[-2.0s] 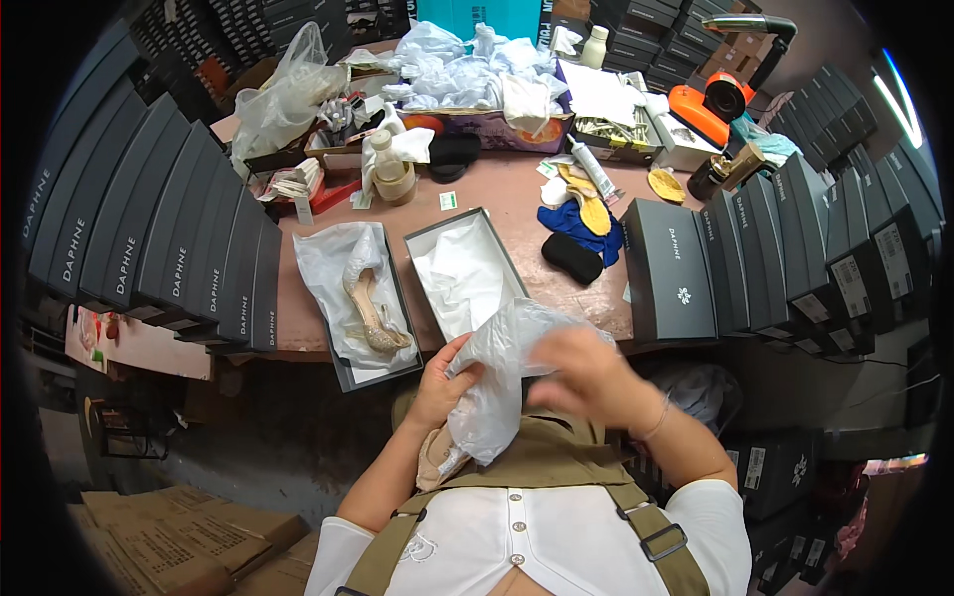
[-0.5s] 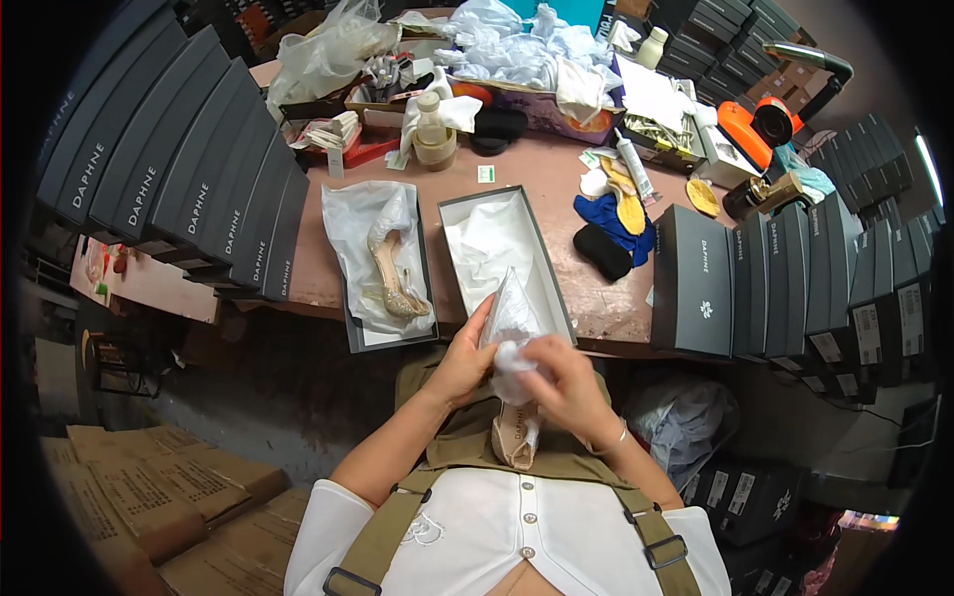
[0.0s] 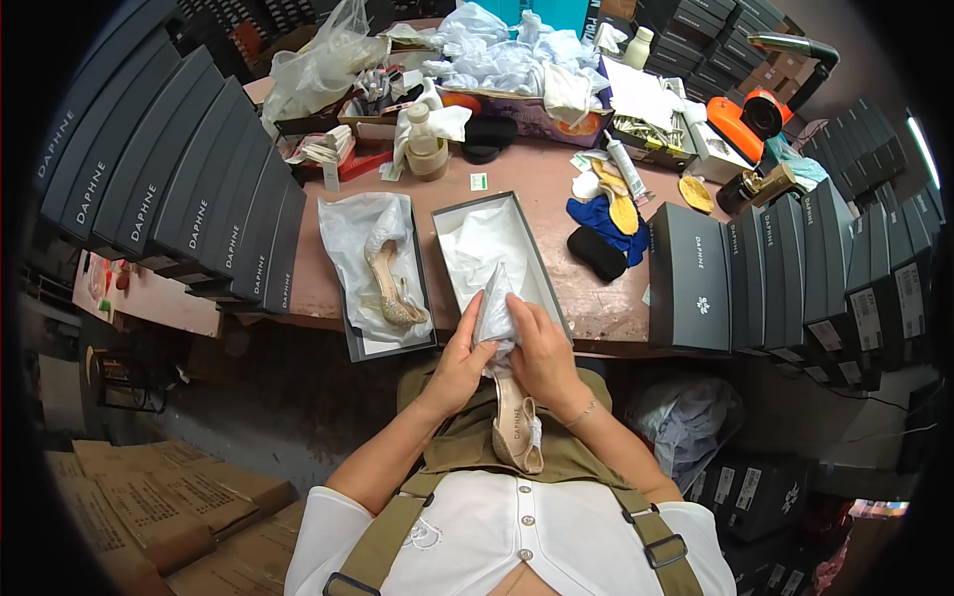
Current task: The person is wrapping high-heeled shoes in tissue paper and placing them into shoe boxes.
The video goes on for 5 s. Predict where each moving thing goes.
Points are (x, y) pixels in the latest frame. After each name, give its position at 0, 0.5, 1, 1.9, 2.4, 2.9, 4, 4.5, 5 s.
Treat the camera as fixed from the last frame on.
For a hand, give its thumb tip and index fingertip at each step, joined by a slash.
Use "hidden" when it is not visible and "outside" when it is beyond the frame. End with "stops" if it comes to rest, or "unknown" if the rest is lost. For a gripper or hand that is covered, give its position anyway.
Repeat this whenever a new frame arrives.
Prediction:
beige glitter high-heeled shoe: (510, 390) (516, 386) (523, 385) (490, 355) (502, 375) (486, 372) (500, 269) (510, 297) (519, 329)
beige glitter high-heeled shoe: (386, 276) (386, 276) (386, 276) (386, 276) (386, 276) (386, 276) (407, 271) (450, 310) (458, 339)
thin translucent toe wrap: (498, 313) (506, 318) (522, 311) (478, 277) (492, 303) (476, 311) (492, 212) (508, 231) (522, 397)
left hand: (497, 341)/(483, 293) (489, 349)/(483, 299) (513, 339)/(514, 293) (472, 316)/(467, 262) (485, 328)/(472, 279) (463, 273)/(467, 254) (407, 317)/(411, 304) (444, 358)/(456, 336) (438, 297)/(483, 297)
right hand: (519, 342)/(516, 303) (541, 356)/(532, 308) (547, 354)/(545, 307) (502, 314)/(499, 264) (513, 334)/(506, 287) (506, 347)/(488, 300) (521, 301)/(509, 281) (527, 331)/(524, 312) (534, 294)/(509, 296)

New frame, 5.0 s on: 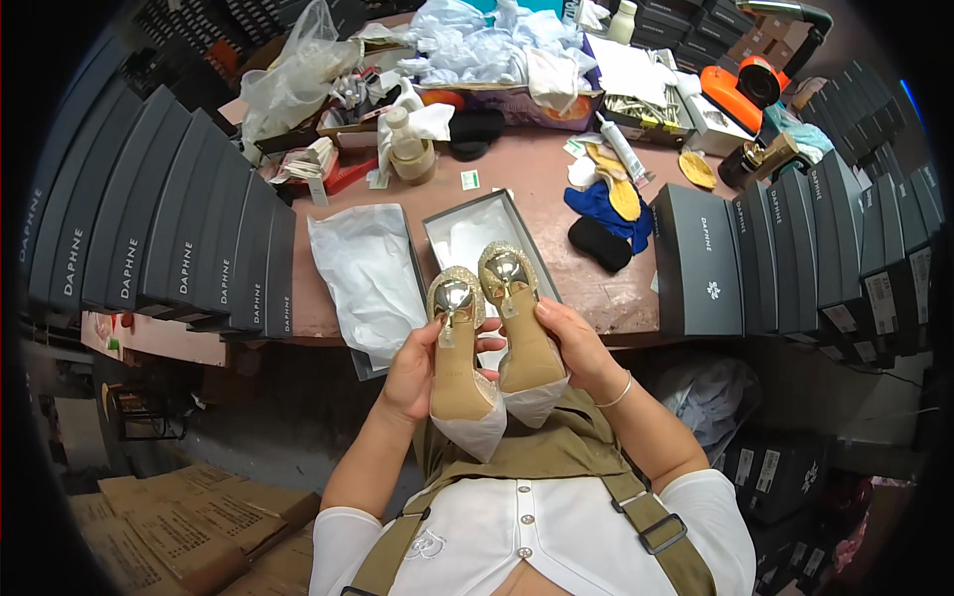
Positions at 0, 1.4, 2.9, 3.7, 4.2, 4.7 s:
beige glitter high-heeled shoe: (525, 335) (557, 235) stops
thin translucent toe wrap: (534, 402) (572, 278) (572, 278) (572, 278) (572, 278) (576, 271)
white shoe dust bag: (368, 280) (368, 280) (416, 301) (398, 316) (599, 330) (580, 265)
white shoe dust bag: (474, 241) (474, 241) (474, 241) (474, 241) (474, 241) (433, 208)
left hand: (436, 316)/(483, 309) (475, 392)/(475, 380) (420, 386)/(431, 363) (351, 343)/(362, 325) (493, 274)/(484, 249) (325, 158)/(324, 145)
right hand: (536, 301)/(510, 305) (518, 398)/(479, 353) (436, 377)/(421, 344) (435, 416)/(415, 382) (615, 331)/(594, 306) (541, 324)/(537, 306)

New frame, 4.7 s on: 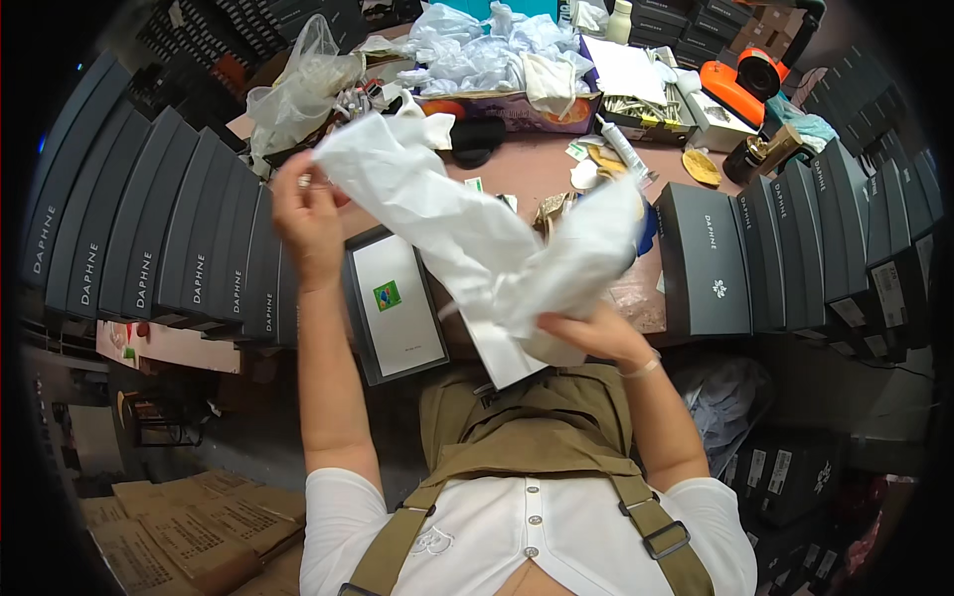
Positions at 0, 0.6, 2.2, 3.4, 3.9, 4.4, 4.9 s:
beige glitter high-heeled shoe: (550, 216) (580, 234) (543, 301) hidden hidden hidden hidden
white shoe dust bag: (581, 268) (517, 335) hidden (522, 329) (509, 337) (521, 328) (521, 328)
white shoe dust bag: (432, 216) (452, 232) (492, 249) (659, 212) (616, 245) stops
gray shoe box base: (499, 343) (499, 343) (499, 343) (499, 343) (499, 343) (503, 307) (510, 302)
left hand: (329, 171)/(328, 159) (462, 276)/(459, 257) (453, 274)/(447, 267) (482, 325)/(515, 300) (484, 322)/(491, 303) (491, 292)/(515, 275) (480, 273)/(489, 265)
right hand: (544, 327)/(542, 310) (581, 286)/(590, 261) (603, 290)/(567, 289) (644, 212)/(654, 188) (517, 325)/(520, 319) (554, 333)/(555, 306) (558, 328)/(563, 305)

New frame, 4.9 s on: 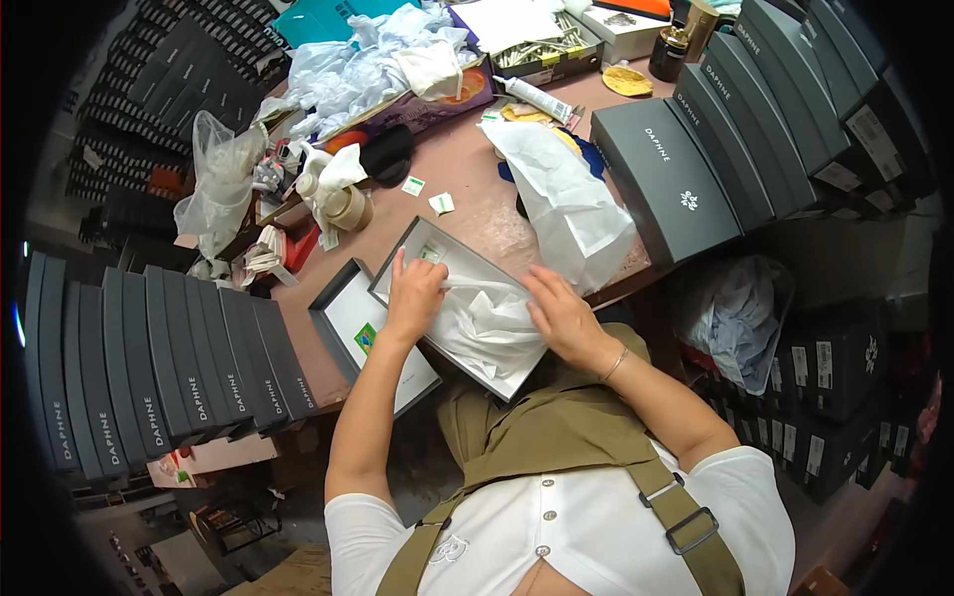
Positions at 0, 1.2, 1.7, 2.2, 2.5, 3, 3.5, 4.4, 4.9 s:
white shoe dust bag: (563, 206) (563, 206) (521, 253) (540, 225) (449, 280) (453, 303) hidden hidden hidden
gray shoe box base: (465, 308) (450, 309) (450, 309) (450, 309) (450, 309) (449, 311) (460, 317) (550, 234) (621, 271)
gray DAPHNE box lid: (370, 340) (370, 340) (370, 340) (370, 340) (370, 340) (348, 323) (451, 306) (559, 210) (575, 379)
left hand: (438, 285)/(443, 274) (489, 259)/(497, 243) (518, 245)/(539, 199) (471, 231)/(439, 214) (462, 300)/(459, 285) (390, 369)/(391, 370) (433, 341)/(433, 330) (539, 318)/(507, 269) outside
right hand: (528, 311)/(525, 287) (591, 213)/(564, 198) (527, 366)/(484, 364) (583, 314)/(580, 230) (489, 303)/(472, 256) (492, 279)/(486, 236) (470, 275)/(503, 274) (625, 213)/(606, 199) (494, 239)/(459, 207)

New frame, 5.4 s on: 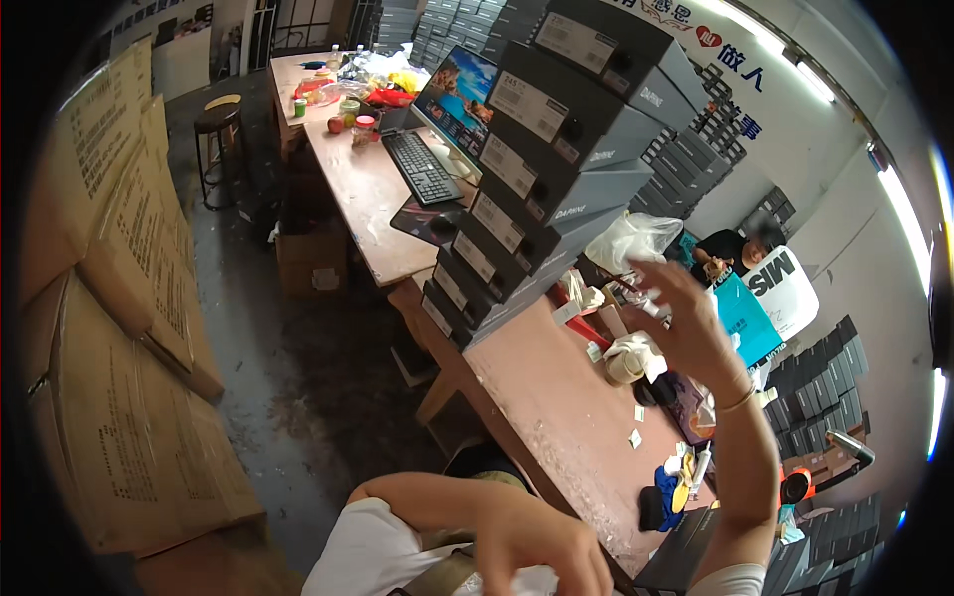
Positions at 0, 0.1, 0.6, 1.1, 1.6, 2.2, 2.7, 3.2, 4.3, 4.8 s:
gray shoe box base: (529, 238) (529, 238) (529, 238) (529, 238) (527, 232) (544, 236) (579, 263) (652, 372) (606, 475) (606, 475)
gray DAPHNE box lid: (544, 222) (544, 222) (544, 222) (544, 222) (539, 219) (562, 221) (597, 235) (673, 364) (573, 413) (563, 416)
stack of three gray shoe boxes: (581, 119) (581, 119) (581, 119) (581, 119) (572, 110) (577, 120) (564, 113) (538, 169) (619, 205) (619, 205)
left hand: outside (534, 594)/(579, 595) (600, 550)/(607, 545) (427, 148)/(442, 158) (498, 96)/(508, 134) (505, 97)/(501, 124) (479, 102)/(489, 125) (458, 152)/(460, 173) (548, 425)/(566, 380) (609, 468)/(610, 460)
right hand: (636, 314)/(638, 261) (656, 237)/(661, 175) (640, 76)/(659, 18) (623, 218)/(631, 199) (588, 225)/(579, 237) (590, 224)/(584, 236) (633, 248)/(615, 247) (707, 417)/(692, 408) (582, 486)/(601, 458) (606, 485)/(616, 480)

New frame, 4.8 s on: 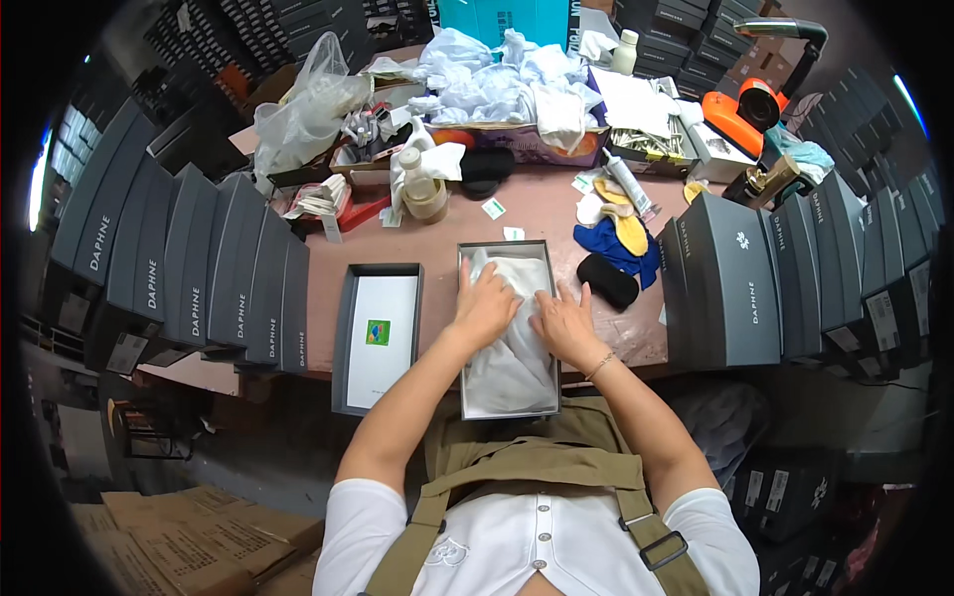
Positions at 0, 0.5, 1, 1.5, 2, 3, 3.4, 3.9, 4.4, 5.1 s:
beige glitter high-heeled shoe: hidden hidden hidden hidden (474, 324) (594, 313) (480, 360) (490, 402) (516, 398) (602, 398)
white shoe dust bag: (508, 331) (504, 310) (572, 274) (465, 279) (472, 369) (316, 265) (384, 300) stops
thin translucent toe wrap: hidden hidden hidden hidden hidden (565, 259) (467, 295) (507, 338) (578, 327) (699, 444)
left hand: (515, 302)/(510, 291) (503, 321)/(496, 312) (472, 325)/(498, 309) (435, 355)/(454, 332) (423, 386)/(431, 351) (343, 304)/(339, 292) (438, 335)/(483, 326) (450, 351)/(483, 345) (506, 369)/(535, 387) (581, 354)/(614, 378)
right hand: (532, 319)/(539, 300) (523, 290)/(528, 286) (553, 257)/(555, 251) (543, 362)/(550, 334) (555, 378)/(554, 318) (634, 335)/(629, 315) (524, 425)/(517, 374) (541, 352)/(525, 342) (616, 343)/(622, 324) (699, 453)/(701, 449)

